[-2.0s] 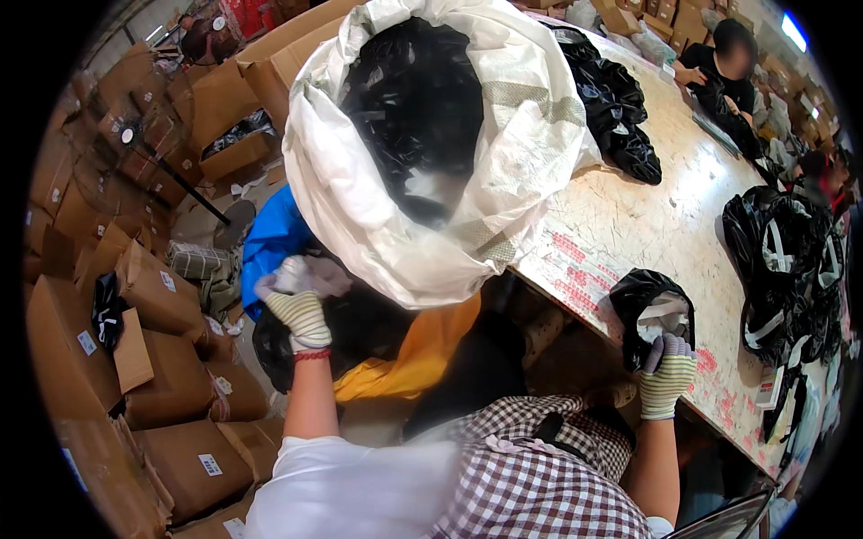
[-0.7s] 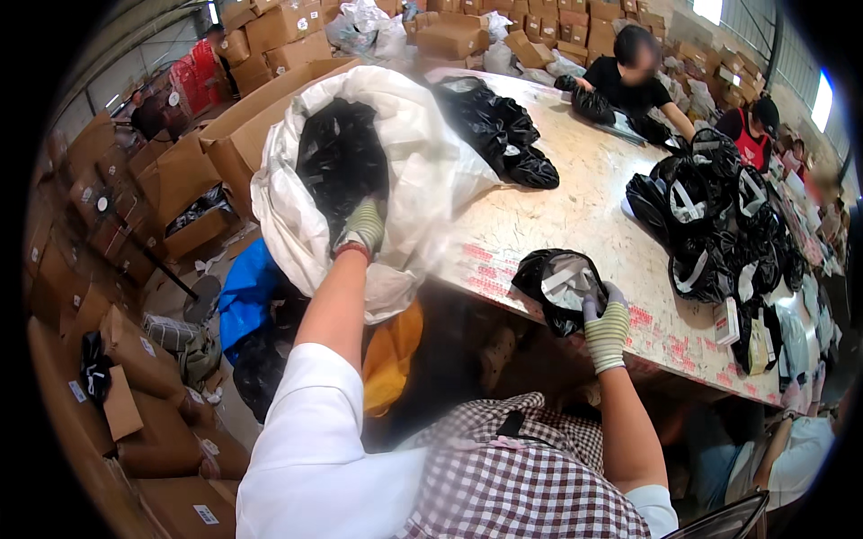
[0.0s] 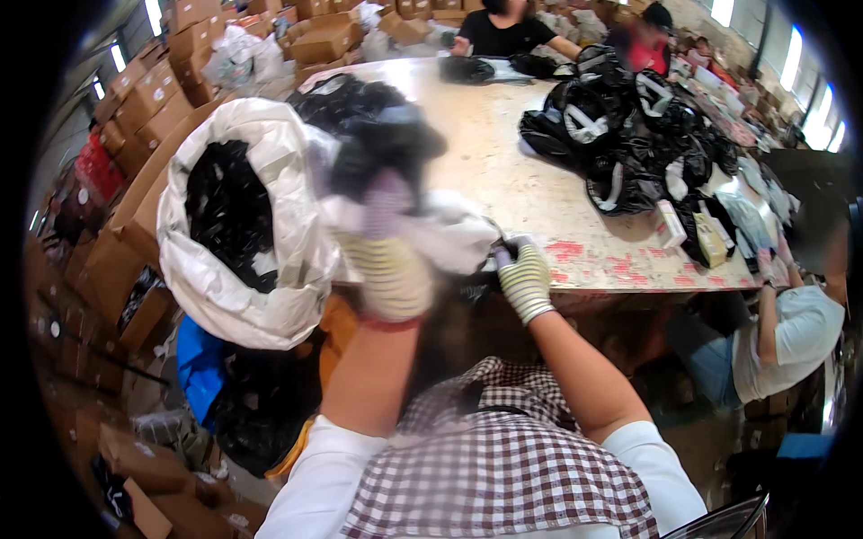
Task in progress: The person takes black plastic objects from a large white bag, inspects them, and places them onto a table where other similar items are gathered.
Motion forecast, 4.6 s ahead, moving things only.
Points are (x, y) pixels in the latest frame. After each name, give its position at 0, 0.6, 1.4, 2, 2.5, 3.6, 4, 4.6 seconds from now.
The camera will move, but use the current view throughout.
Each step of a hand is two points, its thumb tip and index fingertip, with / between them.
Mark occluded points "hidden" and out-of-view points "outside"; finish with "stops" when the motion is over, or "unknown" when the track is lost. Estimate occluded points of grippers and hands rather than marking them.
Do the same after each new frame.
black shiny cap with white lining: (475, 263) (475, 262) (532, 300) (581, 301) (658, 98) hidden hidden hidden
black shiny cap: (380, 151) (445, 238) (520, 291) (578, 298) (655, 97) hidden hidden hidden
left hand: (378, 191)/(376, 171) (486, 266)/(482, 250) (518, 273)/(534, 262) (480, 251)/(504, 237) (442, 239)/(442, 229) (448, 244)/(442, 232) (456, 282)/(442, 256) (264, 250)/(253, 245)
right hand: (502, 248)/(511, 244) (474, 284)/(471, 271) (563, 247)/(550, 255) (620, 257)/(603, 267) (670, 171)/(673, 170) (589, 251)/(596, 253) (599, 247)/(605, 242) (599, 246)/(604, 238)

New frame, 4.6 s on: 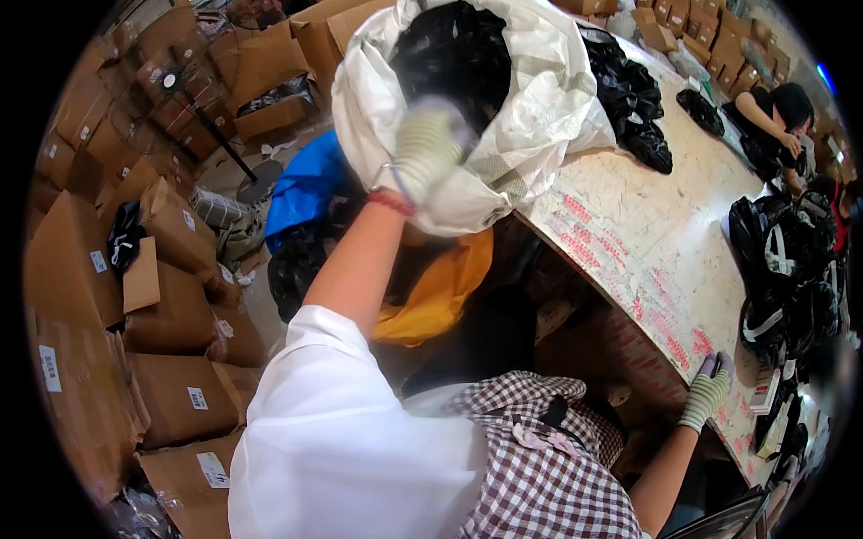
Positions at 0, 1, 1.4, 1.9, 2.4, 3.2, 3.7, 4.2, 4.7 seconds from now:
black shiny cap: hidden (379, 274) (463, 328) (575, 226) (604, 232) (574, 188) (668, 273) (662, 298) (748, 286)
black shiny cap with white lining: (647, 144) (647, 144) (647, 144) (647, 144) (648, 145) (649, 282) (680, 271) (661, 306) (750, 290)
left hand: (463, 131)/(454, 118) (363, 240)/(376, 240) (448, 281)/(471, 296) (599, 268)/(593, 220) (597, 249)/(601, 210) (600, 212)/(596, 190) (653, 303)/(661, 292) (652, 316)/(659, 317) (575, 122)/(577, 105)
right hand: (714, 357)/(721, 354) (721, 366)/(727, 362) (564, 337)/(589, 294) (577, 258)/(597, 219) (625, 180)/(639, 167) (678, 288)/(692, 280) (660, 321)/(671, 312) (692, 318)/(678, 306) (772, 321)/(780, 323)

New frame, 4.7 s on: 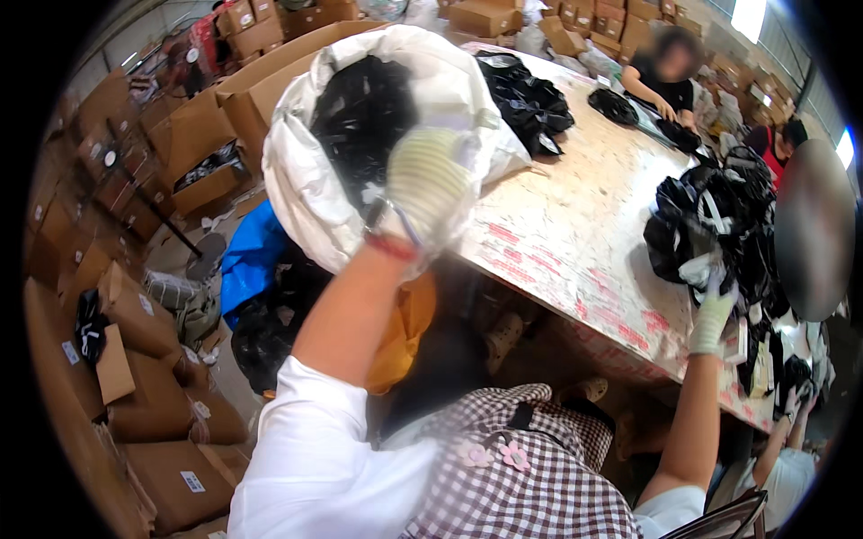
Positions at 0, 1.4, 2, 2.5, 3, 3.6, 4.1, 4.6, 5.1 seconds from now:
bunch of black plastic caps: hidden (286, 310) (272, 184) hidden hidden hidden hidden hidden hidden
black shiny cap: hidden hidden hidden hidden hidden hidden (382, 327) (525, 308) (516, 237)
left hand: (469, 158)/(469, 141) (238, 297)/(248, 289) (273, 211)/(270, 190) (344, 322)/(335, 312) (366, 319)/(367, 306) (354, 304)/(365, 297) (371, 302)/(382, 301) (530, 306)/(523, 269) (514, 244)/(510, 222)
right hand: (714, 270)/(724, 268) (644, 312)/(648, 303) (640, 312)/(644, 302) (641, 315)/(644, 305) (627, 314)/(633, 307) (624, 315)/(631, 307) (620, 314)/(627, 305) (521, 299)/(523, 276) (532, 179)/(539, 171)

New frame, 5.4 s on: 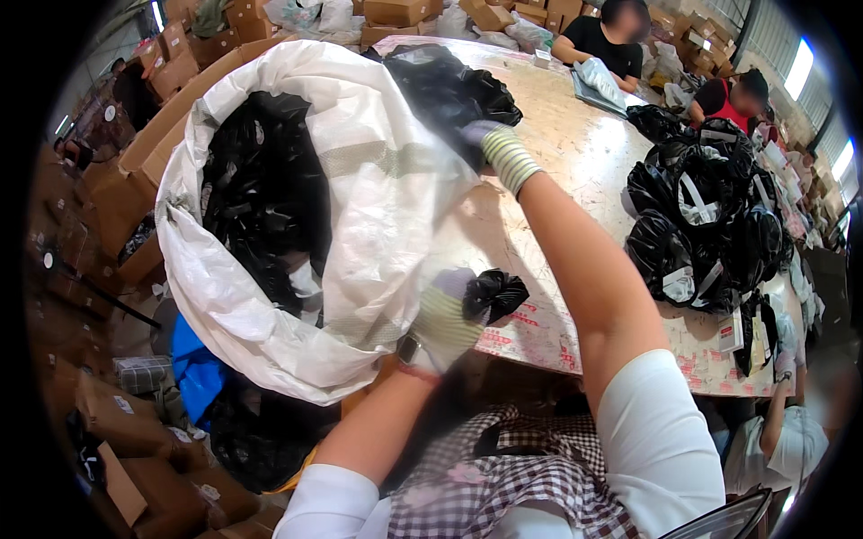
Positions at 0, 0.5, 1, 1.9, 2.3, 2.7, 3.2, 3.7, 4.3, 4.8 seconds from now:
black shiny cap: (495, 294) (483, 291) (479, 321) (554, 355) (578, 331) (571, 338) (558, 329) (592, 335) (591, 351) (752, 348)
black shiny cap with white lining: (456, 124) (560, 283) (581, 268) (590, 328) (609, 329) (588, 350) (573, 353) (601, 346) (594, 355) (754, 353)
left hand: (497, 293)/(492, 281) (477, 296)/(465, 268) (473, 319)/(455, 298) (526, 385)/(526, 358) (603, 333)/(599, 319) (587, 327)/(583, 318) (572, 334)/(573, 298) (591, 327)/(596, 311) (561, 398)/(574, 386) (530, 296)/(529, 277)
right hand: (478, 123)/(479, 121) (545, 370)/(546, 357) (590, 312)/(592, 287) (602, 306)/(592, 297) (572, 311)/(577, 299) (588, 369)/(603, 350) (568, 415)/(589, 376) (633, 389)/(653, 373) (619, 365)/(623, 345) (774, 345)/(773, 338)

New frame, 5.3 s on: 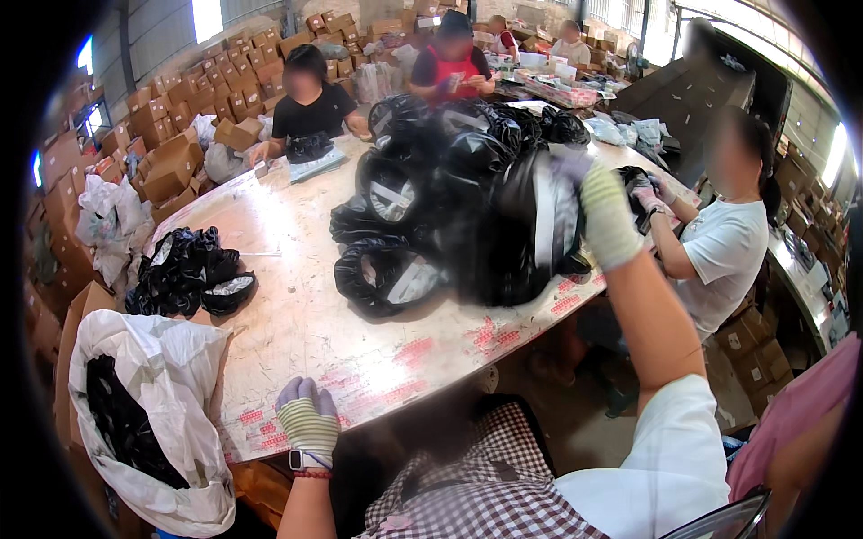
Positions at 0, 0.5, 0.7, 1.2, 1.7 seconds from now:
black shiny cap: (519, 232) (471, 176) hidden hidden hidden
black shiny cap with white lining: (523, 232) (474, 177) hidden hidden hidden
black shiny cap with white lining: (229, 292) (229, 292) (229, 292) (229, 292) (289, 352)
left hand: (322, 394)/(310, 383) (326, 391)/(315, 381) (321, 394)/(310, 382) (256, 310)/(241, 293) (295, 345)/(288, 353)
right hand: (558, 159)/(555, 153) (494, 206)/(499, 193) (419, 342)/(423, 323) (428, 345)/(430, 336) (420, 347)/(424, 336)

